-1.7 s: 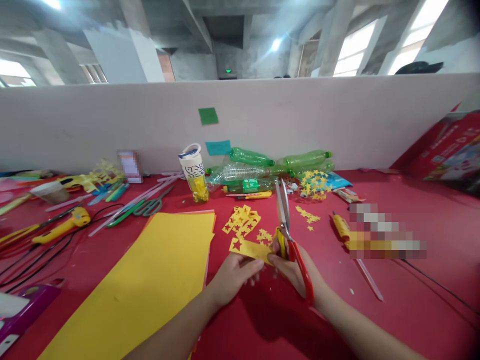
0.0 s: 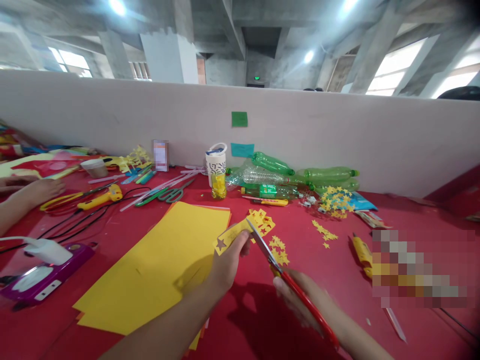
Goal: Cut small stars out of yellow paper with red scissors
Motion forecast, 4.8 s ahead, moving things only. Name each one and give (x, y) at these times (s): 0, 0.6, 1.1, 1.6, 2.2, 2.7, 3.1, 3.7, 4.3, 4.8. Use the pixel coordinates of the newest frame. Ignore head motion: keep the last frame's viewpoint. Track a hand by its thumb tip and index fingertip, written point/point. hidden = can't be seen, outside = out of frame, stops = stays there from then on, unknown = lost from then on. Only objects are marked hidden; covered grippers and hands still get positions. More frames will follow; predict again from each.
red-handled scissors: (281, 271) (279, 271) (280, 272) (286, 262) (284, 265) (281, 270) (281, 271) (283, 270) (285, 265) (278, 271)
yellow paper strip with star cutout: (233, 235) (233, 235) (233, 235) (243, 226) (244, 240) (249, 242) (247, 242) (244, 243) (248, 237) (228, 232)
left hand: (246, 230)/(248, 251) (245, 231)/(248, 248) (246, 231)/(247, 249) (233, 220)/(236, 211) (247, 227)/(243, 239) (247, 229)/(243, 242) (247, 229)/(245, 241) (246, 228)/(243, 238) (270, 262)/(270, 265) (243, 225)/(248, 244)
right hand: (272, 280)/(283, 297) (271, 275)/(285, 296) (269, 276)/(285, 297) (278, 269)/(291, 287) (277, 273)/(290, 291) (274, 272)/(281, 296) (272, 272)/(282, 297) (274, 272)/(284, 296) (281, 271)/(284, 297) (268, 276)/(280, 296)

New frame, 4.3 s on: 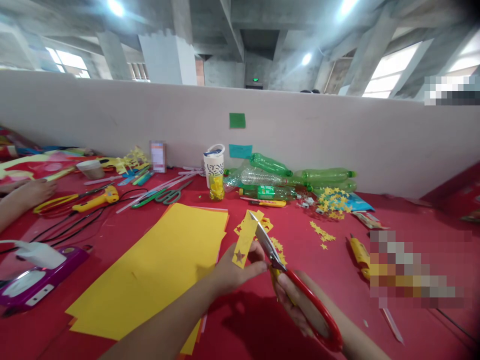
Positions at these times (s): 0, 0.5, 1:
yellow paper strip with star cutout: (245, 239) (225, 234) (224, 228)
left hand: (267, 264)/(267, 267) (240, 227)/(245, 246) (237, 227)/(238, 243)
right hand: (278, 273)/(281, 300) (265, 278)/(277, 299) (270, 275)/(282, 302)

